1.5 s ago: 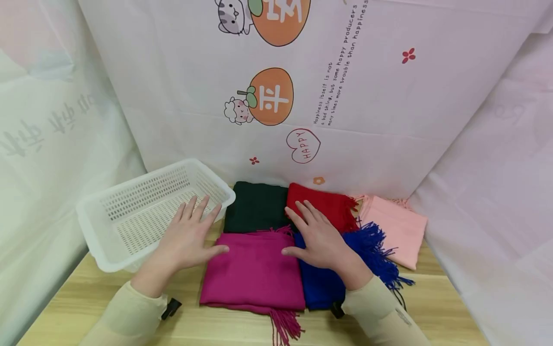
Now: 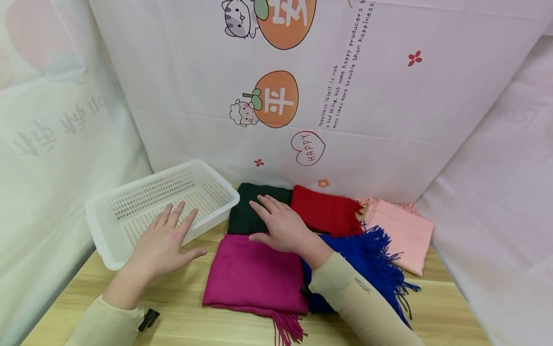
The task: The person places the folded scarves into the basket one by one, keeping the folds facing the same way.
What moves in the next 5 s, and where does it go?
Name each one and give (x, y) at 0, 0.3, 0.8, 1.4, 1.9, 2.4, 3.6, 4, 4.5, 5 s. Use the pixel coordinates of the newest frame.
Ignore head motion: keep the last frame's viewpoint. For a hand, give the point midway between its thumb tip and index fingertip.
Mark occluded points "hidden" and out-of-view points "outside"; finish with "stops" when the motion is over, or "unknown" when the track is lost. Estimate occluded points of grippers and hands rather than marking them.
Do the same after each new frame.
right hand: (256, 220) (249, 219) (240, 214) (233, 209) (233, 211) (234, 210) (233, 215) (231, 217) (229, 220) (225, 224)

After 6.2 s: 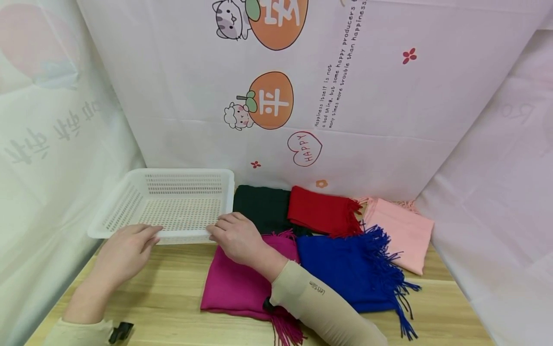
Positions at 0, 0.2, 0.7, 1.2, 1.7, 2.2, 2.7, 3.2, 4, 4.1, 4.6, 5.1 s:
left hand: (165, 233) (164, 232) (162, 232) (160, 233) (158, 235) (158, 237) (157, 238) (161, 238) (189, 234) (192, 234) (205, 231) (219, 230)
right hand: (214, 233) (213, 233) (210, 236) (207, 239) (205, 241) (205, 243) (205, 244) (205, 244) (216, 241) (218, 240) (236, 235) (253, 235)

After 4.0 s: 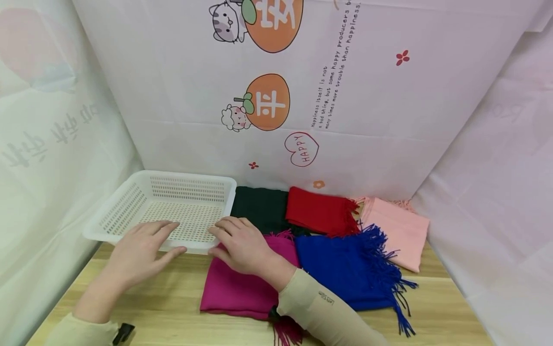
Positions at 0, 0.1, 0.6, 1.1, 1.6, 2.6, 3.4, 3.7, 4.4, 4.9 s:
left hand: (187, 235) (191, 235) (203, 232) (218, 231) (228, 232) (248, 240) (261, 250) (264, 257) (262, 267) (252, 272)
right hand: (214, 242) (217, 241) (235, 236) (251, 235) (262, 237) (274, 241) (282, 244) (283, 244) (284, 247) (284, 249)

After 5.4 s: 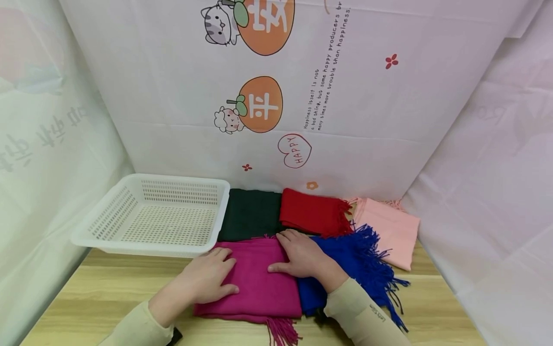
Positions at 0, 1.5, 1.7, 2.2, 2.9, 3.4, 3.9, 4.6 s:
left hand: (241, 276) (227, 280) (226, 277) (222, 280) stops

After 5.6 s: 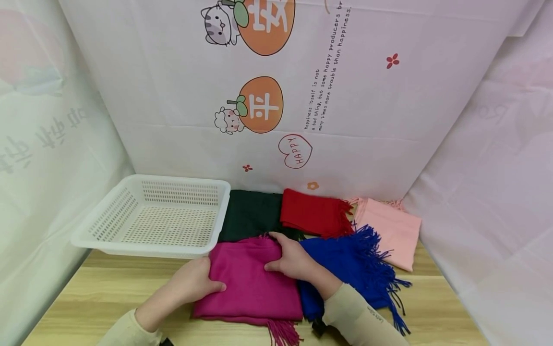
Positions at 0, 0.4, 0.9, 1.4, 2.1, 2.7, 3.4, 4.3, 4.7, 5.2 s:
folded magenta scarf: (248, 280) (248, 281) (248, 283) (248, 283) (249, 283) (252, 279) (257, 276) (261, 273) (261, 270) (262, 268)
left hand: (224, 282) (224, 285) (223, 283) (225, 278) (225, 269) (228, 271) (231, 271) (234, 266) (235, 265) (235, 261)
right hand: (272, 249) (274, 251) (276, 260) (272, 268) (271, 264) (272, 260) (276, 255) (280, 251) (282, 248) (284, 246)

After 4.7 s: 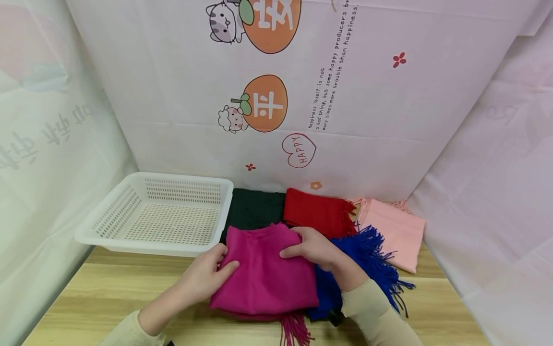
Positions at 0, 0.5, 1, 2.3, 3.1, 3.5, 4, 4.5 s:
folded magenta scarf: (264, 270) (264, 268) (262, 266) (257, 257) (243, 240) (234, 233) (224, 225) (215, 219)
left hand: (237, 264) (238, 261) (238, 256) (230, 246) (214, 228) (205, 221) (196, 213) (186, 208)
right hand: (285, 248) (287, 246) (287, 243) (286, 234) (273, 220) (264, 213) (255, 204) (245, 198)

